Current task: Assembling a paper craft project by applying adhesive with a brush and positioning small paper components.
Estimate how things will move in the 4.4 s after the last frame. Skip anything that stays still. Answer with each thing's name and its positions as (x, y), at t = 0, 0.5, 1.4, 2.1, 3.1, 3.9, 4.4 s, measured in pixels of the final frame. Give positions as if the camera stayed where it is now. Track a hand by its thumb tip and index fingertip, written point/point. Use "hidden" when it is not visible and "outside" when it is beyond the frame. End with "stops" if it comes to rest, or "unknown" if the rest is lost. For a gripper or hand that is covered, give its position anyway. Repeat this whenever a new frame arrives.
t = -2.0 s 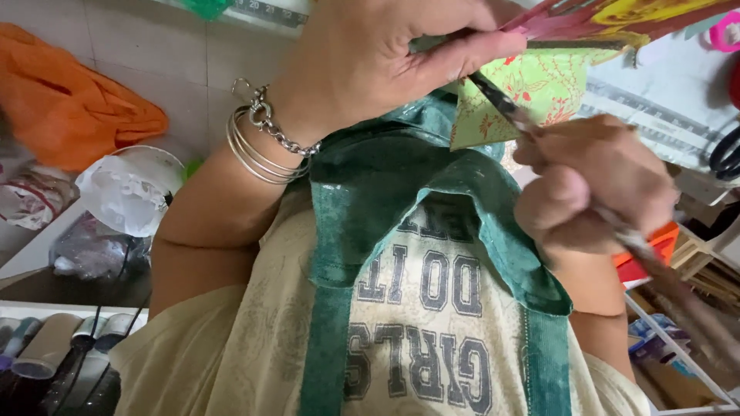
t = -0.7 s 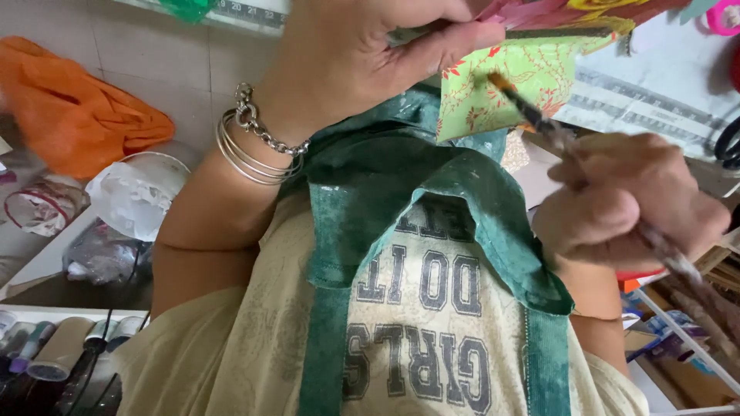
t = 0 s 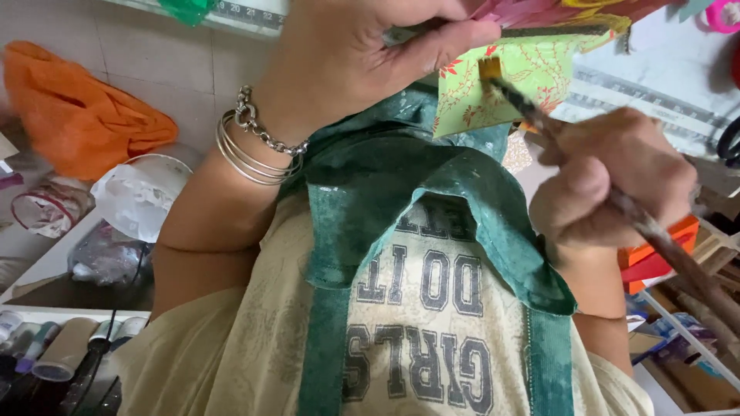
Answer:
paint-stained flat paintbrush: (615, 199) (623, 228) (648, 221) (672, 199) (626, 173) (625, 174) (615, 194)
Buddha-print paper craft with green floral flap: (517, 40) (520, 41) (521, 41) (521, 43) (536, 42) (522, 45) (526, 45)
left hand: (490, 42)/(449, 54) (493, 42)/(449, 46) (488, 39)/(453, 28) (489, 39)/(456, 21) (496, 30)/(442, 39) (477, 23)/(441, 22) (483, 20)/(451, 25)
right hand: (612, 171)/(578, 181) (610, 206)/(576, 202) (665, 225)/(601, 219) (706, 204)/(650, 184) (621, 143)/(702, 166) (608, 142)/(604, 142) (574, 148)/(568, 148)

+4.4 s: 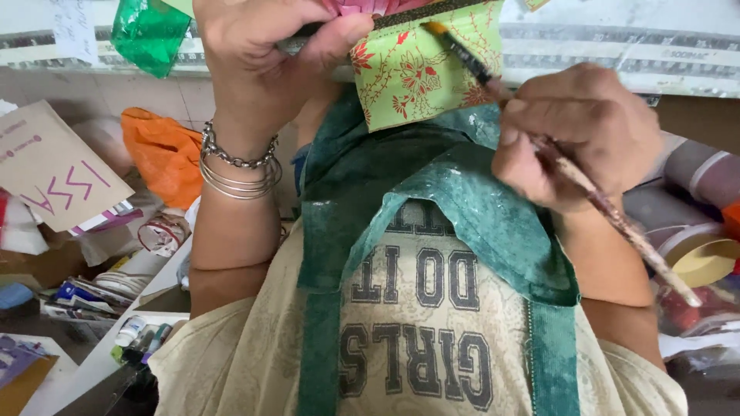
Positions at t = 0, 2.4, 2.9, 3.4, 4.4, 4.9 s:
paint-stained flat paintbrush: (563, 164) (469, 184) (557, 134) (492, 143) (582, 175) (635, 50)
Buddha-print paper craft with green floral flap: (422, 25) hidden hidden hidden (369, 44) (401, 62)
right hand: (502, 121)/(505, 121) (463, 126)/(469, 180) (504, 194)/(511, 156) (449, 136)/(479, 165) (596, 207)/(588, 180) (606, 38)/(673, 48)

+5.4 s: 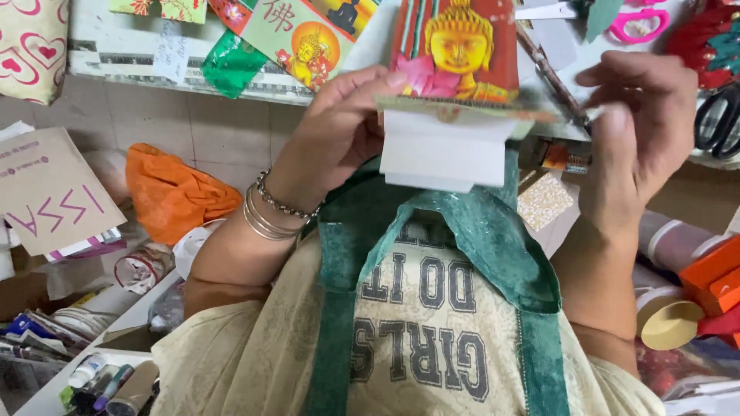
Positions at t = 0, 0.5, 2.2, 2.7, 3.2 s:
Buddha-print paper craft with green floral flap: (451, 102) (455, 167) (435, 92) (434, 106) (435, 110)
left hand: (404, 79)/(392, 110) (367, 143)/(391, 163) (399, 148)/(402, 103) (388, 131)/(422, 130) (386, 131)/(406, 147)
right hand: (613, 105)/(611, 62) (495, 183)/(529, 121) unknown

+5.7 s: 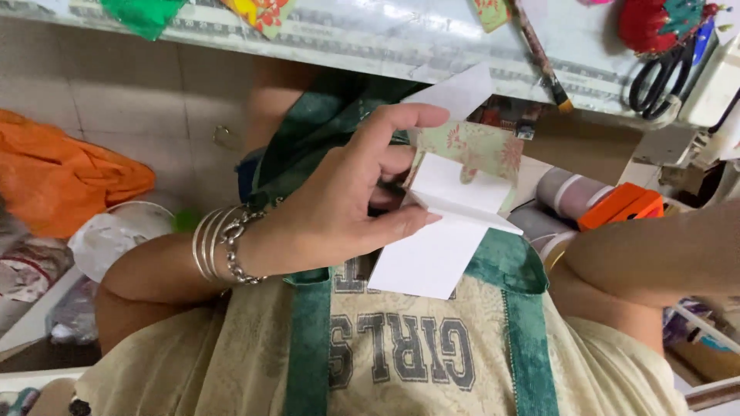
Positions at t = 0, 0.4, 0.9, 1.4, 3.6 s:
Buddha-print paper craft with green floral flap: (451, 191) (437, 197) (431, 201) (444, 197) (425, 175)
white glue bottle with purple flower label: hidden (578, 131) (604, 168) (630, 184) hidden
left hand: (433, 222)/(442, 120) (434, 236)/(440, 134) (441, 241)/(445, 139) (440, 239)/(448, 137) (396, 212)/(385, 125)
right hand: (729, 227)/(698, 111) (641, 133)/(616, 74) (710, 210)/(650, 119) (672, 213)/(682, 113) unknown

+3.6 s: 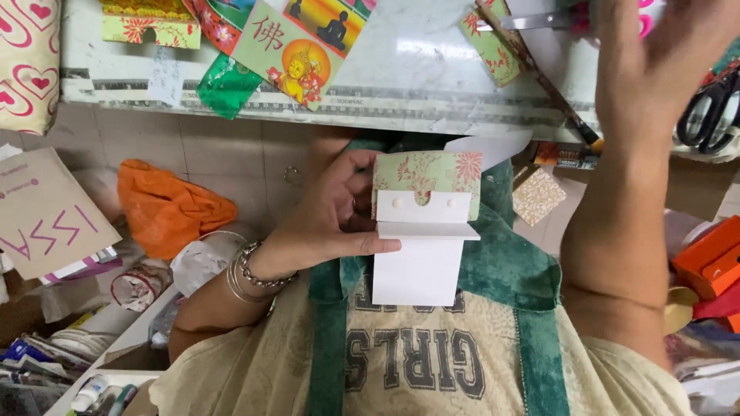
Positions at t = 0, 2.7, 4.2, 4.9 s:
paint-stained flat paintbrush: (536, 72) hidden (603, 109) (529, 155)
Buddha-print paper craft with green floral flap: (424, 214) (396, 218) (423, 196) (428, 196)
left hand: (394, 246)/(392, 170) (374, 247)/(385, 197) (401, 224)/(410, 168) (403, 224)/(413, 184)

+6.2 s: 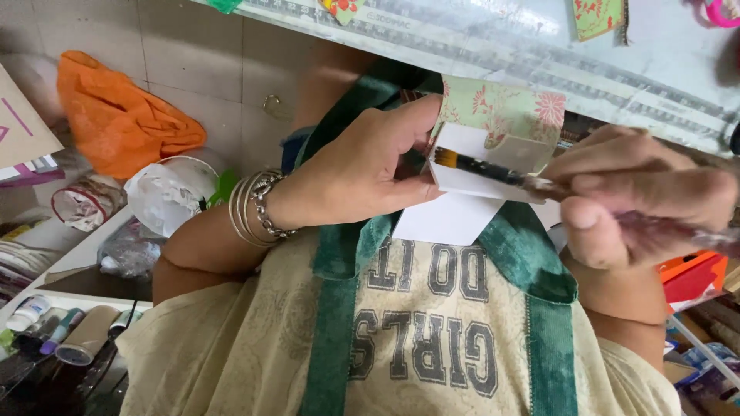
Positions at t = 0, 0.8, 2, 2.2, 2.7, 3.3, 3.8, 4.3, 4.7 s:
paint-stained flat paintbrush: (607, 210) (637, 227) (618, 318) (612, 313) (677, 237) (705, 179) (682, 246) (647, 256) (633, 274)
Buddha-print paper craft with green floral flap: (483, 150) (486, 147) (508, 161) (508, 160) (508, 164) (510, 163) (500, 162) stops
left hand: (444, 187)/(462, 141) (435, 181)/(477, 110) (474, 209)/(478, 171) (473, 209)/(477, 169) (467, 206)/(470, 176) (471, 212)/(476, 166) (476, 216)/(486, 152) (469, 216)/(496, 139) (461, 216)/(466, 170)
right hand: (573, 208)/(577, 220) (619, 202)/(592, 214) (586, 294)/(609, 283) (574, 284)/(598, 287) (622, 251)/(612, 211) outside/(715, 175) (706, 238)/(676, 248) (654, 257)/(637, 261) (612, 278)/(610, 268)

